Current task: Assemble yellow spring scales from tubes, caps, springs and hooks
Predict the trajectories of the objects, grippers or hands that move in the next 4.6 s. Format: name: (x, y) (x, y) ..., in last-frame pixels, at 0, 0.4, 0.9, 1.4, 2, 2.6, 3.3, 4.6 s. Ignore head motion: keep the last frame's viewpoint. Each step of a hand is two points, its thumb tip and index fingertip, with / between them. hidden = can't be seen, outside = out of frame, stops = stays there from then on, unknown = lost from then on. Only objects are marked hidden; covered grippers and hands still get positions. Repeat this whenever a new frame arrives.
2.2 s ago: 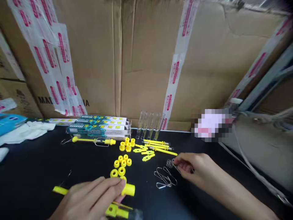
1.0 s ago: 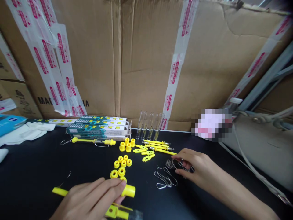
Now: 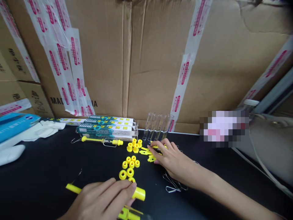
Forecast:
clear plastic tube: (134, 215) (134, 216) (134, 216) (134, 215) (133, 215) (134, 215) (135, 215) (135, 184)
tall yellow cap: (139, 194) (139, 194) (139, 195) (138, 194) (139, 194) (139, 195) (139, 193) (143, 151)
flat yellow connector with stem: (127, 215) (127, 216) (127, 216) (127, 215) (127, 215) (127, 215) (128, 215) (129, 184)
bunch of flat yellow connectors: (149, 154) (151, 162) stops
metal hook: (78, 176) (78, 176) (77, 176) (77, 177) (78, 177) (77, 177) (77, 176) (68, 183)
left hand: (133, 196)/(136, 188) (133, 197)/(136, 189) (132, 201)/(135, 190) (133, 197)/(137, 188) (131, 198)/(135, 188) (133, 199)/(136, 189) (131, 205)/(135, 187) (125, 184)/(130, 173)
right hand: (159, 158)/(148, 147) (157, 169)/(150, 150) (160, 169)/(151, 150) (157, 169)/(150, 159) (159, 167)/(152, 164) (157, 166)/(149, 158) (133, 199)/(132, 184) (143, 173)/(138, 167)

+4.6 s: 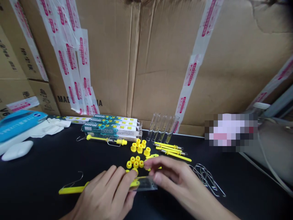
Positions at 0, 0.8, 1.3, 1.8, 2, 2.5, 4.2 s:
yellow rod with metal spring: (80, 190) (126, 168) (134, 177) (128, 179) (123, 175) (120, 166) (141, 192)
clear plastic tube: (141, 184) (162, 160) (154, 174) (155, 177) (166, 177) (209, 129) (179, 130)
yellow ring cap: hidden (133, 165) (125, 180) (116, 178) (113, 177) (112, 172) (129, 192)
flat yellow connector with stem: (135, 183) (158, 161) (163, 174) (163, 177) (158, 176) (149, 165) (169, 211)
metal hook: (76, 180) hidden hidden hidden hidden (97, 203) hidden
left hand: (131, 184)/(135, 173) (128, 170)/(129, 168) (134, 194)/(127, 174) (121, 165)/(110, 189) (123, 159)/(108, 185) (121, 150)/(111, 176) (141, 190)/(131, 200)
right hand: (149, 173)/(144, 167) (183, 154)/(173, 158) (169, 163)/(171, 176) (175, 177)/(167, 183) (185, 184)/(179, 172) (228, 120)/(220, 120) (159, 187)/(146, 187)

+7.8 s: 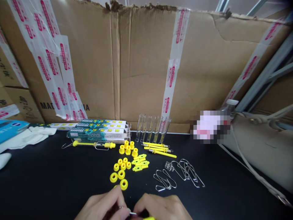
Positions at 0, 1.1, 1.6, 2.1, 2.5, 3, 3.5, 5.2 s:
yellow rod with metal spring: hidden (144, 189) (146, 194) (148, 198) (142, 202) (140, 192) (134, 190) hidden
yellow ring cap: hidden (151, 196) (144, 194) (138, 192) (131, 178) (128, 178) stops

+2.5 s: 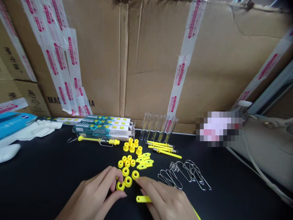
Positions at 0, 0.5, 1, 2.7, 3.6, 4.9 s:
yellow rod with metal spring: (146, 199) (144, 190) (138, 188) hidden (120, 198) (122, 200)
flat yellow connector with stem: hidden hidden hidden hidden (175, 187) (150, 176)
left hand: (119, 187)/(119, 186) (117, 185)/(120, 186) (121, 186)/(120, 203) unknown
right hand: (148, 191)/(136, 182) (150, 189)/(136, 174) (149, 194)/(141, 174) unknown

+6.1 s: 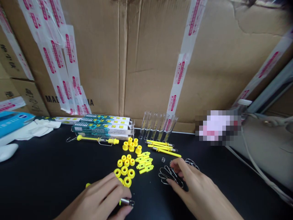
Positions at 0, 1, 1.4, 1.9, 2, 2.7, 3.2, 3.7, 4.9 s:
bunch of wire loop handles: (192, 164) (192, 164) (192, 164) (192, 164) (192, 164) (196, 175) (199, 177) (203, 179) (201, 176)
left hand: (130, 197)/(128, 202) (135, 203)/(131, 198) (126, 203)/(128, 204) (127, 205)/(129, 204) (128, 205)/(129, 204) (127, 203)/(129, 205) (126, 202)/(128, 204) (127, 201)/(129, 203) (127, 199)/(129, 203)
right hand: (172, 178)/(171, 172) (168, 164)/(158, 159) (171, 167)/(163, 162) (181, 171)/(171, 154) (188, 175)/(177, 155) (201, 180)/(189, 170) (222, 192)/(191, 170) (220, 191)/(197, 177) (199, 167)/(204, 172)

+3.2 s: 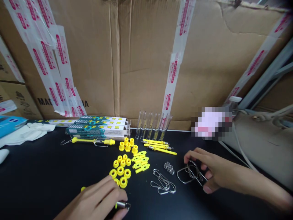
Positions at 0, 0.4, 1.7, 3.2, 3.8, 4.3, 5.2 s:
bunch of metal hooks: (163, 182) (163, 182) (163, 182) (163, 182) (163, 182) (160, 192) (161, 193)
right hand: (215, 187)/(186, 167) (214, 186)/(191, 173) (193, 164)/(199, 168) (173, 167)/(167, 158) (164, 171)/(157, 170) (159, 177)/(152, 177) (164, 166)/(161, 165)

